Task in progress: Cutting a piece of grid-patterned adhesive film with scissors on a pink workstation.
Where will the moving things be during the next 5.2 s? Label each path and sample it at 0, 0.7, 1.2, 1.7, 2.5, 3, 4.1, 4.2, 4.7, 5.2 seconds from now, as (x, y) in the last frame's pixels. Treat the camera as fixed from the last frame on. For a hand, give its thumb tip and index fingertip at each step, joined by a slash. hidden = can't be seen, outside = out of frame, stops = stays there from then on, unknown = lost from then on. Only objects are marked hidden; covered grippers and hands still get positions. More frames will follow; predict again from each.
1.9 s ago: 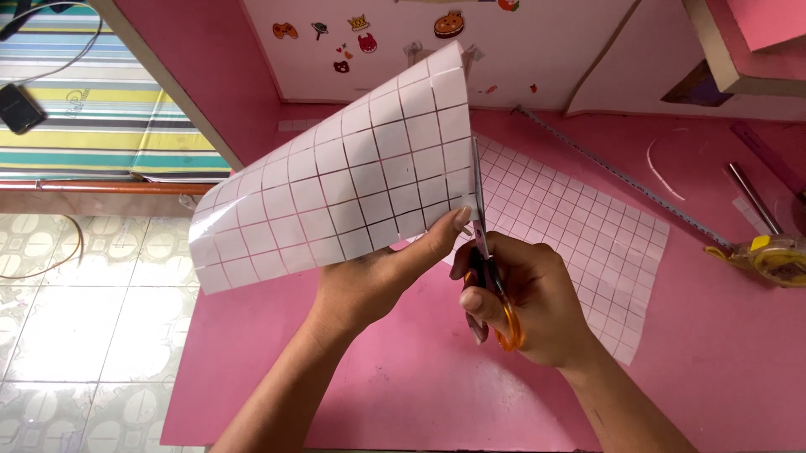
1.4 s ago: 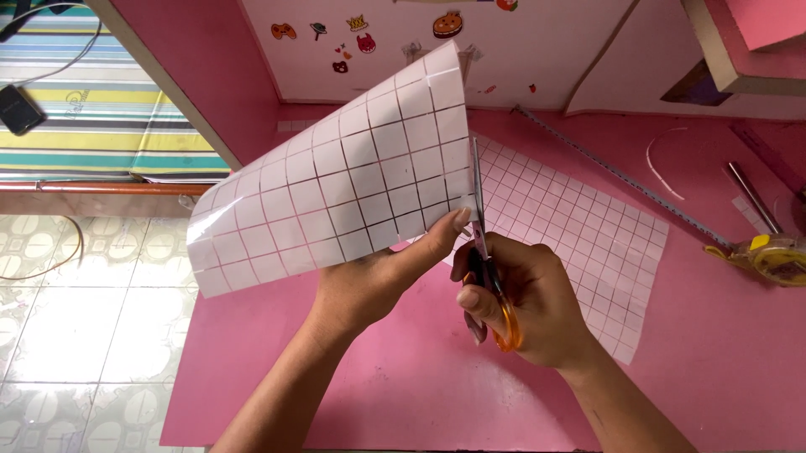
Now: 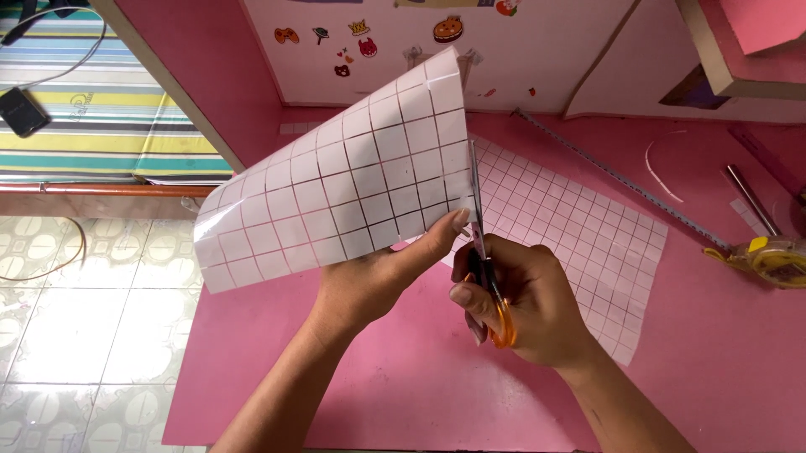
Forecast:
left hand: (460, 216)/(442, 216) (459, 216)/(441, 210) (458, 216)/(445, 211) (457, 218)/(442, 208) (457, 219)/(449, 211) (456, 217)/(442, 209) (376, 204)/(374, 203) (377, 206)/(375, 205) (379, 215)/(378, 215) (382, 216)/(380, 217)

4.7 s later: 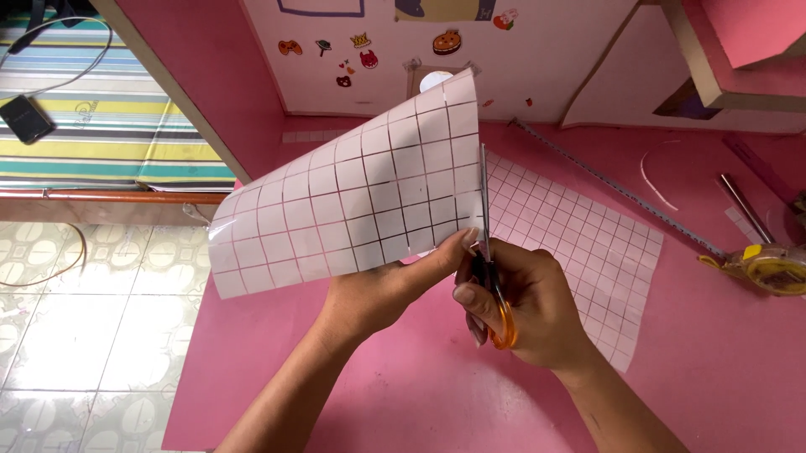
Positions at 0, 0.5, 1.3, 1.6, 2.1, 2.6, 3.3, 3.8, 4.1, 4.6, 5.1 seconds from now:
left hand: (379, 223)/(377, 223) (381, 224)/(380, 225) (382, 223)/(381, 225) (382, 222)/(383, 226) (386, 223)/(386, 228) (387, 224)/(388, 231) (390, 223)/(390, 231) stops

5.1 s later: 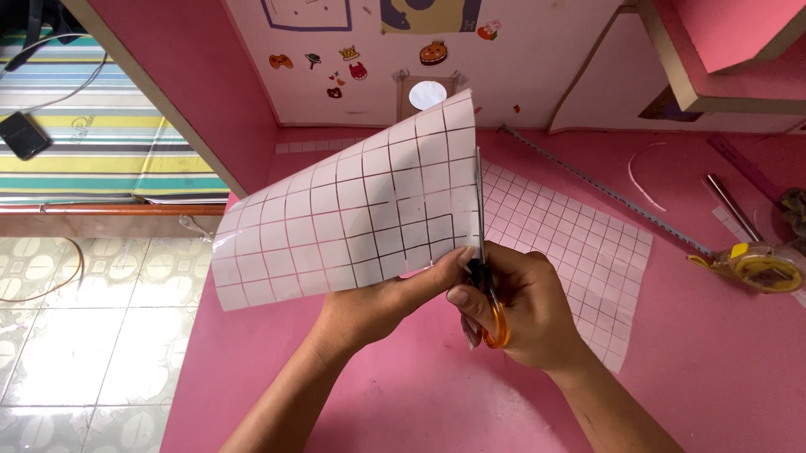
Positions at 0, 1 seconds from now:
left hand: (385, 228)/(385, 242) (457, 238)/(454, 270)

